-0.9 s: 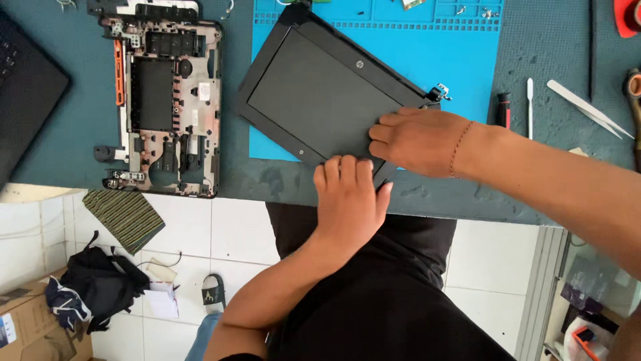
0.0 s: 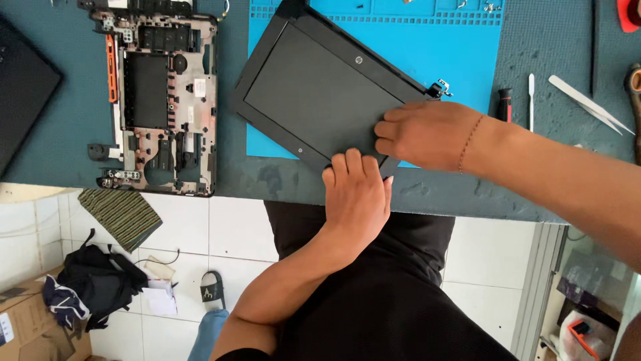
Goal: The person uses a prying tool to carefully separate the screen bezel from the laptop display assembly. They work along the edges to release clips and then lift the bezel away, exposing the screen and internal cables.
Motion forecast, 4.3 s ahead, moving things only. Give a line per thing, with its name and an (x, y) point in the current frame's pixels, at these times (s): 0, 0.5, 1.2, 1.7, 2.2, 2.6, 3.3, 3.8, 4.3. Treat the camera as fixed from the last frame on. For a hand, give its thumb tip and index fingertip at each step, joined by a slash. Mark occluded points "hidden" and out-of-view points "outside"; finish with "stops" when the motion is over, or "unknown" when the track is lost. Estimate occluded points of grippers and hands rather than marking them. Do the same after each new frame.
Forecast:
black laptop display assembly: (330, 95) (332, 100) (332, 103) (335, 101) (353, 108) (383, 153) (366, 108) (369, 146) (375, 156)
left hand: (386, 180)/(367, 174) (385, 183)/(371, 176) (355, 196)/(349, 181) (365, 200)/(357, 178) (326, 182)/(247, 129) (210, 188)/(146, 70) (254, 138)/(191, 133) (277, 192)/(225, 203) (296, 209)/(244, 219)
right hand: (402, 146)/(393, 143) (398, 154)/(399, 151) (374, 179)/(382, 179) (372, 189)/(375, 182) (406, 185)/(406, 176) (538, 166)/(544, 133) (492, 101)/(554, 93) (497, 116)/(549, 121) (492, 138)/(545, 145)

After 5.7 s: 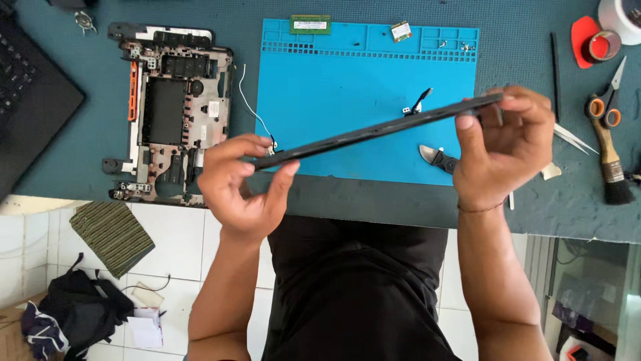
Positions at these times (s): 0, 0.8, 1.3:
black laptop display assembly: (373, 132) (363, 155) (412, 162)
left hand: (290, 166)/(245, 170) (443, 180)/(448, 137) (423, 247)/(408, 248)
right hand: (467, 113)/(504, 109) (429, 163)/(469, 153) (481, 173)/(470, 199)

